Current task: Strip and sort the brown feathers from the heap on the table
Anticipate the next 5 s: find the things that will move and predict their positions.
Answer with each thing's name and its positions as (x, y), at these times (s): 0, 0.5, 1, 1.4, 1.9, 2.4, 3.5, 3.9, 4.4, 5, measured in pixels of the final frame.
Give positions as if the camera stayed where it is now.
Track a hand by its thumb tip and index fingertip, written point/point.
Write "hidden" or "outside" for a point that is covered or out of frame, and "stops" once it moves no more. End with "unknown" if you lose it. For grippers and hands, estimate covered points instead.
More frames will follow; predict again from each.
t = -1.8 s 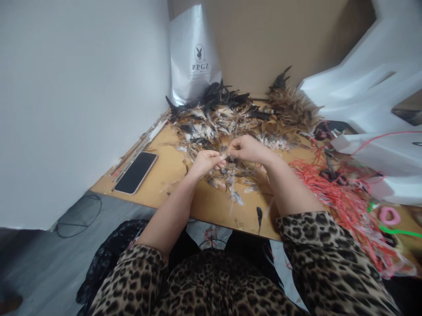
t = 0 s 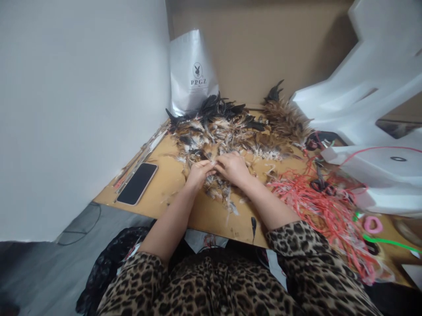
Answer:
bunch of brown feathers: (213, 155) (203, 151) (204, 150) (206, 152) (209, 152) (206, 151) (211, 156) (212, 156) (208, 152) (208, 151)
left hand: (215, 163)/(216, 165) (207, 158)/(208, 157) (207, 158)/(208, 157) (210, 159)/(211, 159) (212, 161)/(213, 160) (210, 160)/(211, 159) (214, 164)/(214, 164) (216, 164)/(218, 165) (214, 161)/(213, 164) (213, 161)/(213, 162)
right hand: (215, 165)/(216, 164) (229, 155)/(228, 156) (228, 160)/(226, 161) (224, 161)/(223, 162) (222, 156)/(225, 153) (225, 151)/(224, 151) (218, 161)/(218, 161) (217, 159)/(219, 160) (223, 155)/(225, 159) (225, 158)/(225, 160)

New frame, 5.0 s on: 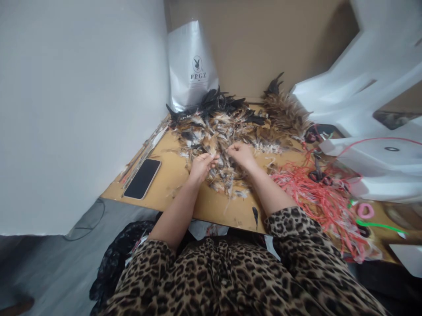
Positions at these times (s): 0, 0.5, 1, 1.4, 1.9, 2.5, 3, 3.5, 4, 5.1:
left hand: (216, 155)/(216, 157) (218, 158)/(219, 158) (216, 158)/(217, 156) (219, 157)/(220, 158) (220, 158)/(219, 160) (212, 153)/(213, 156) (209, 151)/(209, 154) (212, 152)/(211, 155) (217, 157)/(217, 157) (220, 157)/(219, 159)
right hand: (227, 152)/(227, 154) (221, 148)/(223, 152) (219, 153)/(221, 154) (219, 152)/(224, 155) (218, 153)/(222, 156) (235, 139)/(236, 141) (223, 165)/(225, 166) (224, 151)/(228, 154) (221, 151)/(222, 153) (219, 153)/(222, 153)

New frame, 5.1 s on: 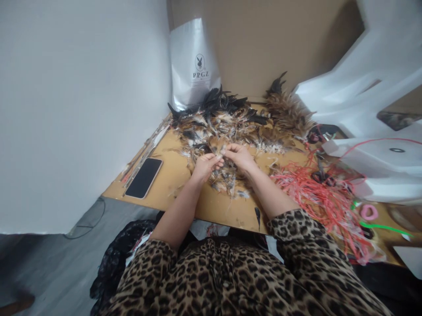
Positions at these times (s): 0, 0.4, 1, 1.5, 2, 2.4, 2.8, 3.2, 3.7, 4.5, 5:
bunch of brown feathers: (217, 147) (218, 146) (204, 142) (205, 142) (214, 147) stops
left hand: (222, 157)/(221, 159) (224, 158)/(223, 161) (208, 149)/(209, 151) (211, 151)/(212, 153) (218, 156)/(219, 156) (219, 158)/(220, 155) (217, 156)/(219, 155) (219, 156)/(221, 156) (221, 157)/(221, 159) stops

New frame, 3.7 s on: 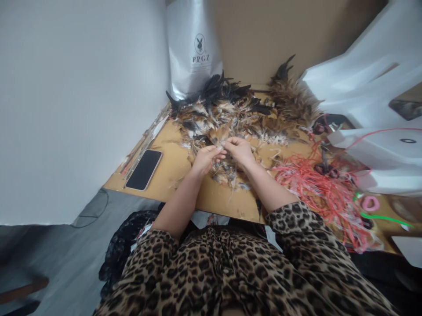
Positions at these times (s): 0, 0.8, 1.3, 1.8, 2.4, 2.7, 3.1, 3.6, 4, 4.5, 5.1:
bunch of brown feathers: (219, 138) (219, 138) (219, 137) (205, 130) (205, 131) (205, 131) (206, 131) (216, 136) stops
left hand: (223, 148)/(223, 150) (224, 148)/(222, 151) (224, 148)/(224, 152) (212, 141)/(214, 144) (212, 141)/(213, 144) (212, 140)/(213, 144) (212, 141)/(213, 143) (222, 146)/(220, 149) stops
right hand: (222, 142)/(225, 145) (222, 142)/(226, 145) (222, 144)/(226, 146) (231, 139)/(233, 141) (223, 150)/(224, 151) (228, 143)/(228, 144) (226, 147)/(226, 149) (227, 138)/(228, 141) (230, 135)/(231, 138) (224, 141)/(227, 146) (223, 142)/(227, 144)

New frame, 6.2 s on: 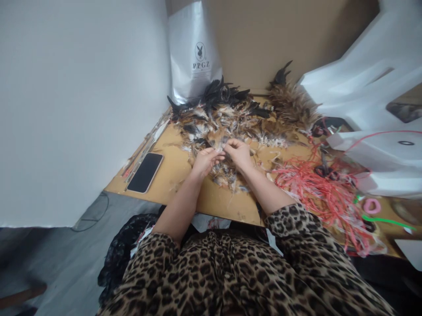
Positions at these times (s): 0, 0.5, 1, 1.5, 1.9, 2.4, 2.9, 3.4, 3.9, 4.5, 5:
bunch of brown feathers: (218, 140) (216, 139) (218, 139) (221, 139) (213, 139) (216, 141) (204, 134) (205, 134) (207, 135) (214, 138) (216, 139)
brown feather with pale fluff: hidden hidden hidden hidden hidden hidden hidden (224, 149) (231, 133) (223, 135) (225, 138)
left hand: (221, 150)/(221, 151) (221, 149)/(221, 151) (222, 150)/(222, 154) (224, 151)/(225, 154) (218, 147)/(219, 148) (220, 151)/(220, 153) (208, 142)/(210, 144) (209, 143)/(211, 144) (212, 144)/(213, 146) (218, 148)/(219, 149) (217, 147)/(218, 148)
right hand: (223, 145)/(226, 148) (222, 144)/(224, 148) (220, 146)/(224, 147) (222, 146)/(224, 150) (220, 151)/(218, 145) (220, 154)/(222, 151) (233, 145)/(232, 147) (226, 151)/(225, 149) (232, 136)/(234, 138) (225, 138)/(225, 139) (224, 142)/(229, 146)

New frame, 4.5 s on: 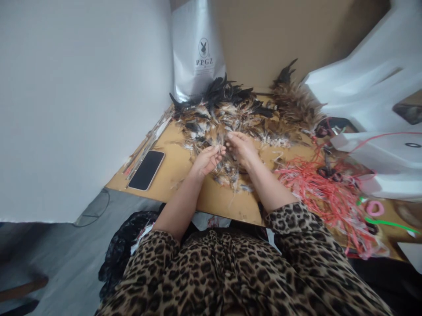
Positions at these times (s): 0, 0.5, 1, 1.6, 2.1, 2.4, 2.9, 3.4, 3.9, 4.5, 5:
bunch of brown feathers: (217, 137) (218, 138) (215, 137) (219, 139) (218, 138) (219, 140) (218, 138) (218, 138) (218, 138) (219, 136) (226, 139)
left hand: (220, 147)/(222, 147) (219, 146)/(220, 146) (220, 146)/(222, 148) (224, 149)/(222, 152) (222, 148)/(222, 150) (224, 149)/(223, 152) (222, 147)/(221, 150) (222, 148)/(220, 150) (221, 147)/(220, 149) (226, 150)/(226, 155) (228, 154)/(228, 156)
right hand: (228, 137)/(228, 138) (227, 141)/(232, 145) (227, 138)/(233, 143) (224, 143)/(227, 146) (226, 141)/(231, 146) (222, 143)/(226, 146) (223, 144)/(226, 147) (225, 144)/(227, 146) (223, 144)/(224, 145) (224, 147)/(227, 149) (223, 150)/(226, 151)

